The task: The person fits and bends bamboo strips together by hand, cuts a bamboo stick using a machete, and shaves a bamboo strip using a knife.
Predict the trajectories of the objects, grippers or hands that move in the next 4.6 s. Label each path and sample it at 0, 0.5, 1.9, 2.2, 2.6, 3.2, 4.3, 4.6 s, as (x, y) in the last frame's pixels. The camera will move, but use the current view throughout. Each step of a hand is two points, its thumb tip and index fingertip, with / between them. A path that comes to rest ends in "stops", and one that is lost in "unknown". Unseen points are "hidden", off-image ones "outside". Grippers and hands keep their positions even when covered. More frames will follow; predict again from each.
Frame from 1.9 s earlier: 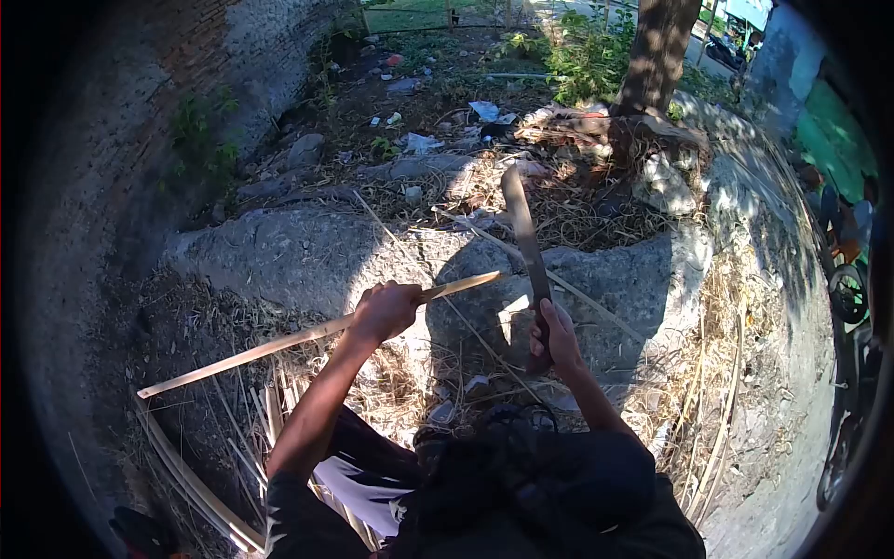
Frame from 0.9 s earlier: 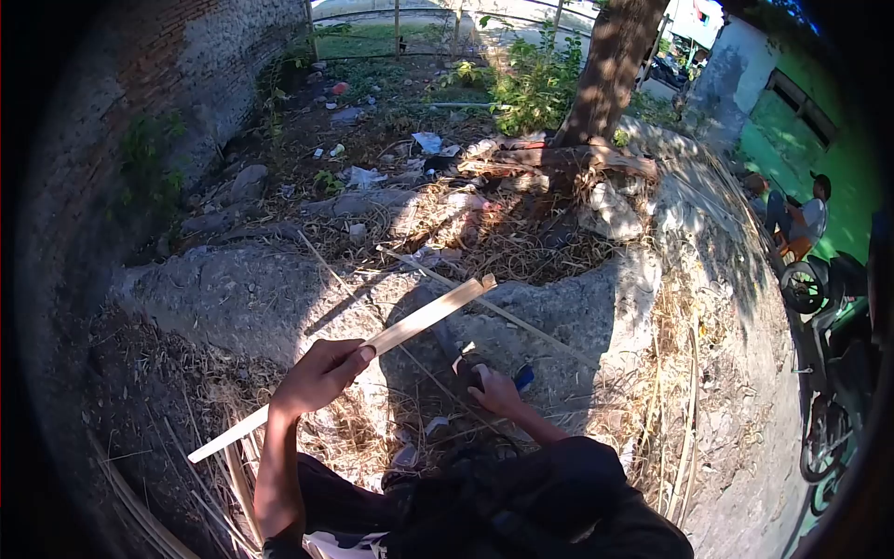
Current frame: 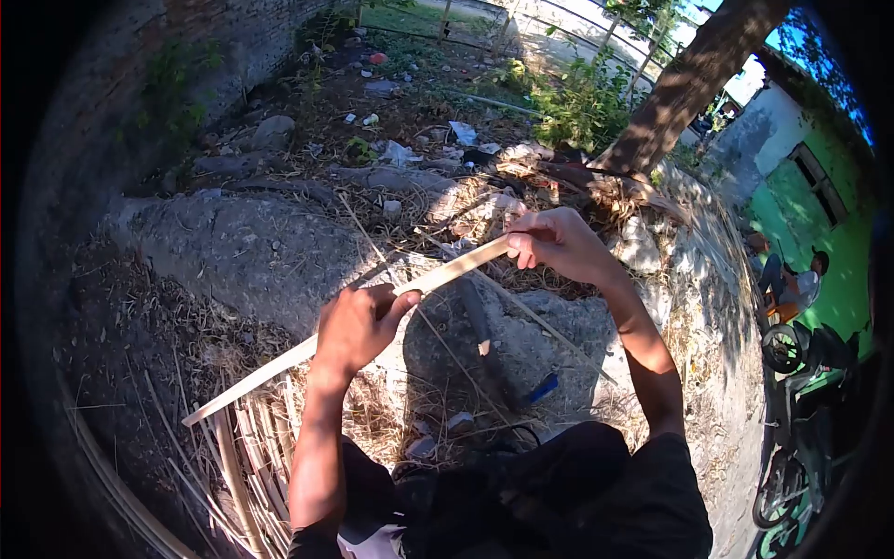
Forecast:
long flat bamboo strip: (349, 324) (428, 316) (440, 407) (419, 414) (438, 407) (416, 352) (496, 267) (509, 257)
machete with dark handle: (482, 335) (482, 335) (489, 352) (513, 341) (561, 344) (514, 336) (528, 328) (538, 325)
left hand: (419, 298)/(386, 319) (486, 301)/(450, 322) (483, 366)/(471, 369) (459, 374)/(450, 377) (478, 377)/(472, 375) (515, 382)/(517, 371) (391, 530)/(383, 531) (391, 523)/(382, 525)
right hand: (514, 236)/(506, 237) (579, 255)/(580, 280) (503, 400)/(512, 378) (527, 379)/(531, 380) (558, 383)/(561, 385) (528, 395)/(531, 384) (551, 383)/(558, 372) (560, 379)/(569, 371)

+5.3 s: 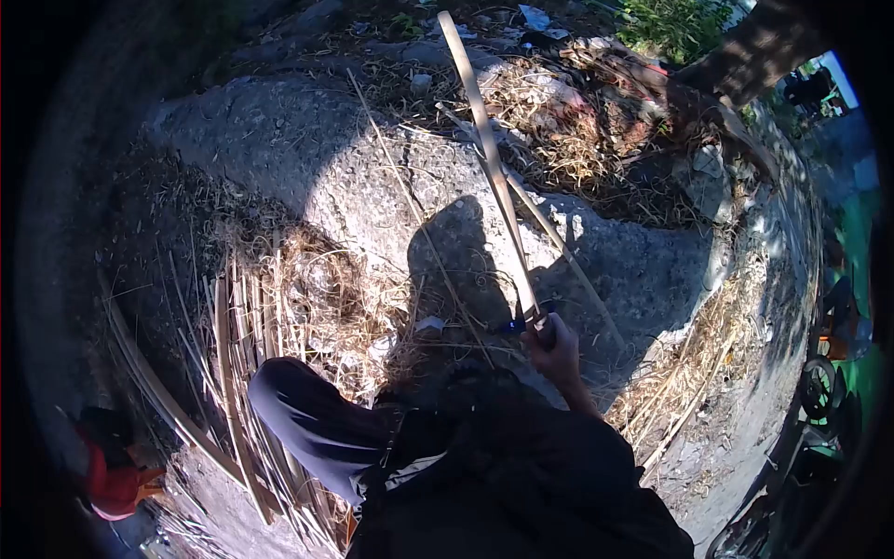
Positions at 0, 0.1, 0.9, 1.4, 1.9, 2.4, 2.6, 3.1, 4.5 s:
long flat bamboo strip: (492, 157) (494, 162) (501, 173) (499, 172) (512, 180) (536, 181) (533, 187) (529, 208) (370, 289)
machete with dark handle: (514, 249) (513, 259) (518, 271) (515, 262) (524, 271) (543, 272) (540, 272) (521, 271) (545, 265)
orange plastic stool: hidden (348, 525) (345, 541) outside (344, 529) (346, 530) (346, 527) (334, 521) hidden
left hand: (332, 442)/(327, 441) (334, 451)/(330, 450) (342, 467)/(337, 467) (347, 457)/(342, 458) (347, 461)/(342, 462) (341, 448)/(334, 449) (337, 451)/(330, 453) (249, 484)/(236, 478) (440, 278)/(447, 262)
right hand: (525, 335)/(539, 328) (524, 337)/(537, 331) (526, 339)/(539, 336) (521, 329)/(530, 327) (525, 343)/(537, 337) (542, 346)/(555, 343) (540, 347)/(554, 342) (531, 346)/(545, 334) (529, 314)/(542, 314)

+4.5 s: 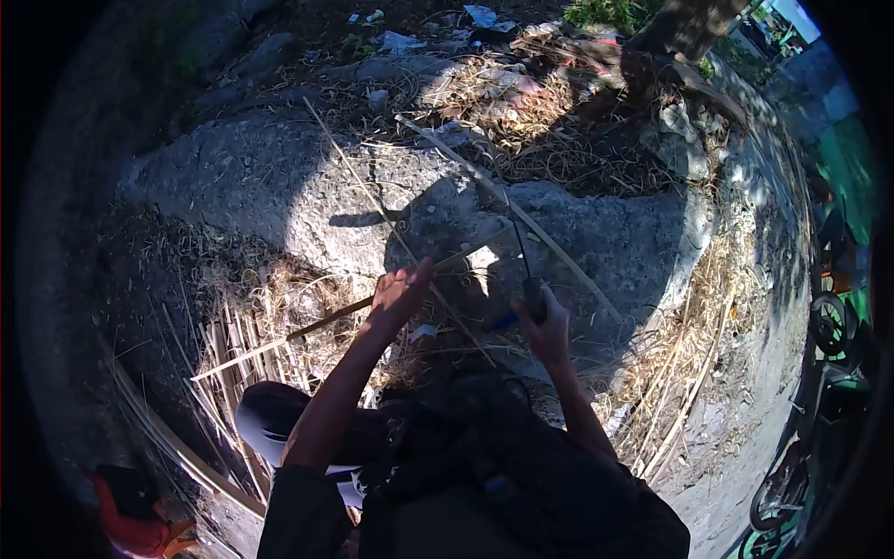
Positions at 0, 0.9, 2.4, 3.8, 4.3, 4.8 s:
long flat bamboo strip: (356, 306) (364, 310) (360, 300) (356, 281) (364, 262) (369, 261)
machete with dark handle: (522, 252) (505, 241) (507, 232) (502, 221) (515, 196) (517, 194)
left hand: (423, 284)/(427, 267) (420, 269)/(410, 294) (443, 249)/(432, 262) (440, 244)/(420, 264) (447, 233)/(439, 232) (443, 230)/(435, 232)
right hand: (515, 303)/(529, 301) (518, 306)/(520, 312) (517, 287)/(519, 291) (511, 269)/(518, 273) (525, 257)/(528, 264) (525, 254)/(528, 262)

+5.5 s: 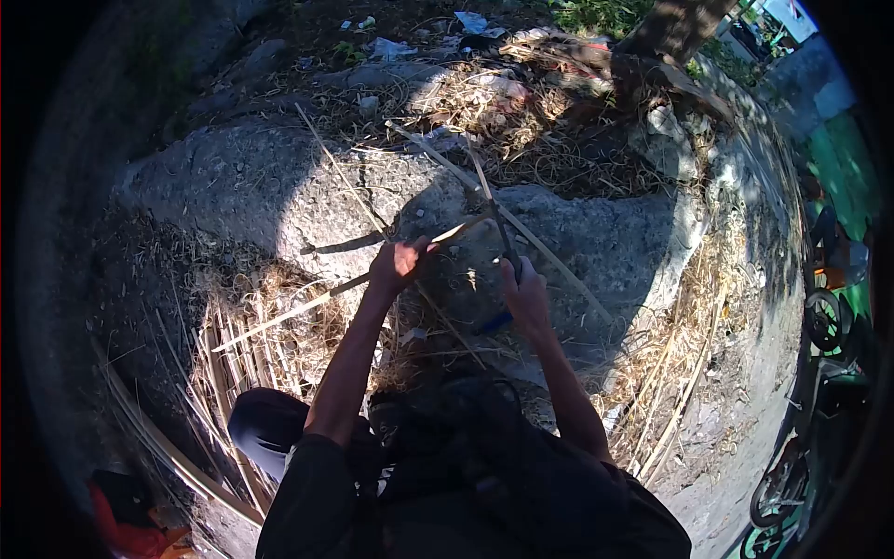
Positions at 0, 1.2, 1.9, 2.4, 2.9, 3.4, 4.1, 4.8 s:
long flat bamboo strip: (356, 282) (344, 298) (338, 278) (343, 278) (347, 275) (348, 279) (346, 283) (336, 278)
machete with dark handle: (496, 217) (487, 222) (485, 214) (487, 210) (492, 209) (492, 209) (491, 213) (495, 186)
left hand: (435, 249)/(426, 246) (427, 249)/(414, 269) (430, 237)/(411, 259) (436, 236)/(418, 254) (440, 244)/(410, 267) (441, 240)/(421, 259) (444, 241)/(417, 263) (447, 238)/(422, 257)
right hand: (506, 264)/(512, 270) (501, 274)/(507, 278) (501, 271)/(504, 278) (503, 265)/(507, 269) (506, 264)/(509, 271) (506, 262)/(511, 267) (500, 255)/(509, 255) (503, 247)/(509, 250)

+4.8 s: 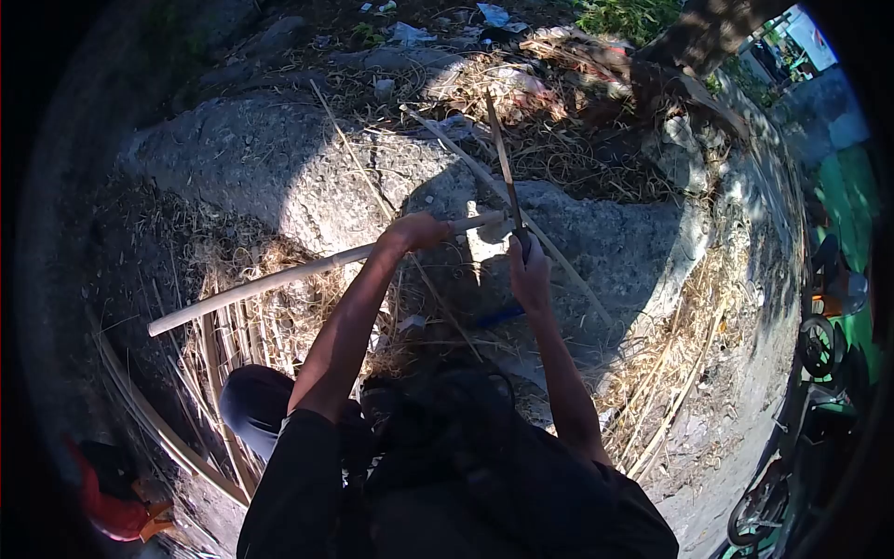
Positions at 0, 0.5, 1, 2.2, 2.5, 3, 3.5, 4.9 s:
machete with dark handle: (508, 179) (511, 187) (505, 200) (507, 194) (496, 203) (504, 198) (507, 190) (510, 201)
left hand: (456, 226)/(429, 244) (455, 230)/(428, 247) (461, 234)/(435, 248) (443, 221)/(430, 244) (441, 231)/(418, 245) (449, 224)/(432, 235) (444, 219)/(427, 230) (446, 244)/(428, 248)

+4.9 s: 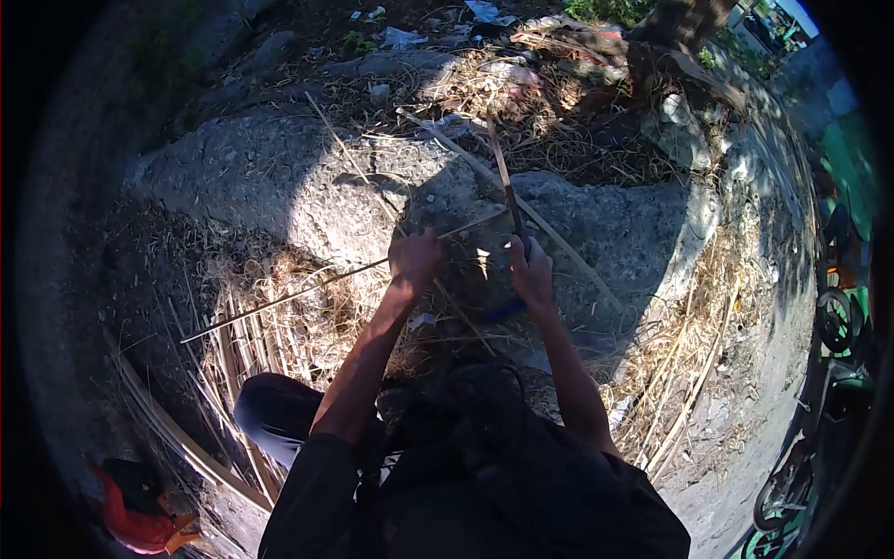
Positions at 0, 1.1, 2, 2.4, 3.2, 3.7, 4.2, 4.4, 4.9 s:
left hand: (448, 241)/(431, 246) (451, 234)/(442, 239) (454, 231)/(439, 241) (454, 228)/(434, 235) (449, 232)/(438, 224) (455, 248)/(440, 235) (456, 229)/(434, 248) (459, 228)/(444, 237) (455, 228)/(440, 242)
right hand: (514, 238)/(516, 251) (514, 238)/(517, 248) (512, 236)/(515, 252) (509, 234)/(512, 244) (513, 220)/(515, 235) (513, 226)/(516, 243) (514, 231)/(517, 249) (511, 239)/(515, 254) (508, 239)/(511, 252)

